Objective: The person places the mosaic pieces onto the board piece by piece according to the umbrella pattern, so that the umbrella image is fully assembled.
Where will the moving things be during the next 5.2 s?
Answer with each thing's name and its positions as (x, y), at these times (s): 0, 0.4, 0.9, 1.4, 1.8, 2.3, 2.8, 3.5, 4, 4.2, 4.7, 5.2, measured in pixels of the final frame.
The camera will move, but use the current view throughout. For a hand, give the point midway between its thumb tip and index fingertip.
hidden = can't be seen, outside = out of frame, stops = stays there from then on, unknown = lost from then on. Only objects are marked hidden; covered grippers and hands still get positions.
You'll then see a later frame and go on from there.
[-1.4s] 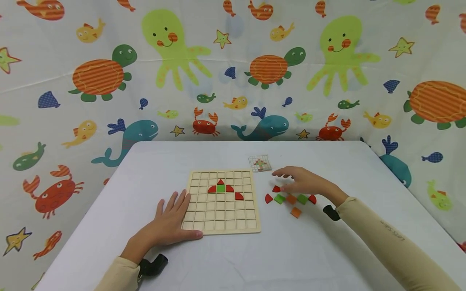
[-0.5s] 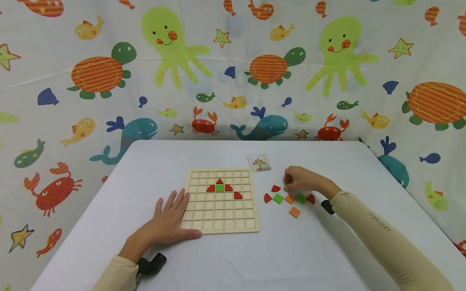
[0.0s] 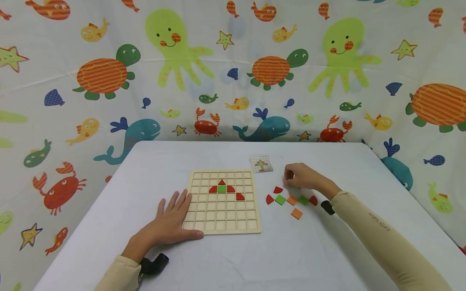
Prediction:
green square tile: hidden (269, 177) (243, 185) (231, 195) stops
orange square tile: (297, 213) (297, 213) (297, 213) (297, 213) (297, 213) (297, 213) (297, 213) (297, 213) (296, 213) (295, 212) (281, 205) (252, 197)
right hand: (281, 182) (264, 177) (237, 184) (227, 193) (225, 195) (224, 195) (236, 188) (283, 203) (294, 217) (293, 217) (279, 209) (249, 200)

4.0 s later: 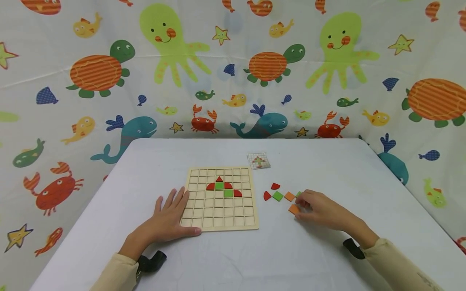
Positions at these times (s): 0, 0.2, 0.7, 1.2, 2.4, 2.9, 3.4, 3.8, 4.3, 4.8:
orange square tile: (294, 209) (293, 209) (279, 202) (249, 194) (217, 192) stops
right hand: (292, 214) (291, 214) (277, 206) (247, 197) (214, 195) (215, 195) (214, 196) (213, 188) (237, 183) (270, 187)

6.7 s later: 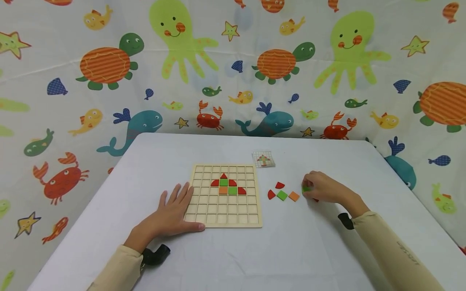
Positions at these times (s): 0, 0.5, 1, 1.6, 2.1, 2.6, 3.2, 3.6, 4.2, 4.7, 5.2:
green square tile: (307, 188) (296, 179) (250, 179) (218, 186) (211, 188) stops
right hand: (300, 193) (288, 185) (244, 185) (211, 192) (206, 192) (205, 192) (205, 192) (206, 190) (208, 192) (235, 181) (271, 186)

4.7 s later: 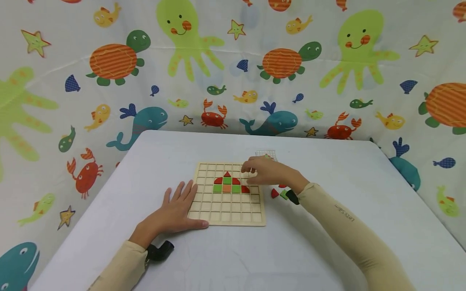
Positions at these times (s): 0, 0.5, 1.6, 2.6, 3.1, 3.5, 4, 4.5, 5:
red quarter-circle tile: (282, 186) (283, 184) (280, 172) (221, 175) (209, 183) (208, 188) stops
right hand: (240, 180) (276, 185) (272, 180) (216, 175) (205, 181) (203, 186) (204, 189) (201, 183) (224, 175)

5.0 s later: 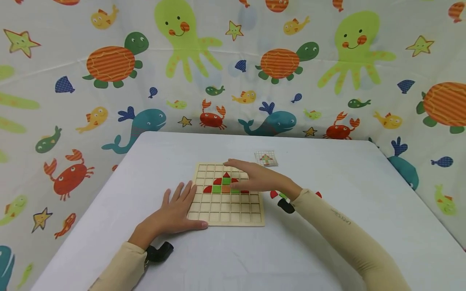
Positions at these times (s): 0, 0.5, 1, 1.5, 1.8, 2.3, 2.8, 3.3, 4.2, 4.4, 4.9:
green square tile: (282, 195) (282, 195) (285, 195) (284, 193) (281, 189) (263, 185) (240, 187) (225, 191) (225, 197) stops
right hand: (222, 176) (261, 181) (279, 198) (279, 197) (278, 192) (260, 187) (236, 191) (220, 195) (220, 203) stops

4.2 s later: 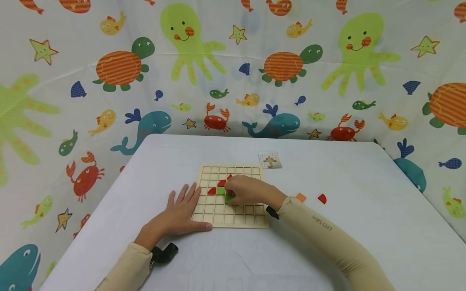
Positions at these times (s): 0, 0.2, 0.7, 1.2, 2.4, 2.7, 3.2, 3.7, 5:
orange square tile: (301, 197) (301, 197) (301, 197) (301, 197) (301, 197) (300, 197) (300, 194) (299, 191) (271, 190)
right hand: (224, 203) (224, 203) (224, 202) (221, 191) (287, 185) (292, 197) (296, 197) (294, 196) (265, 193)

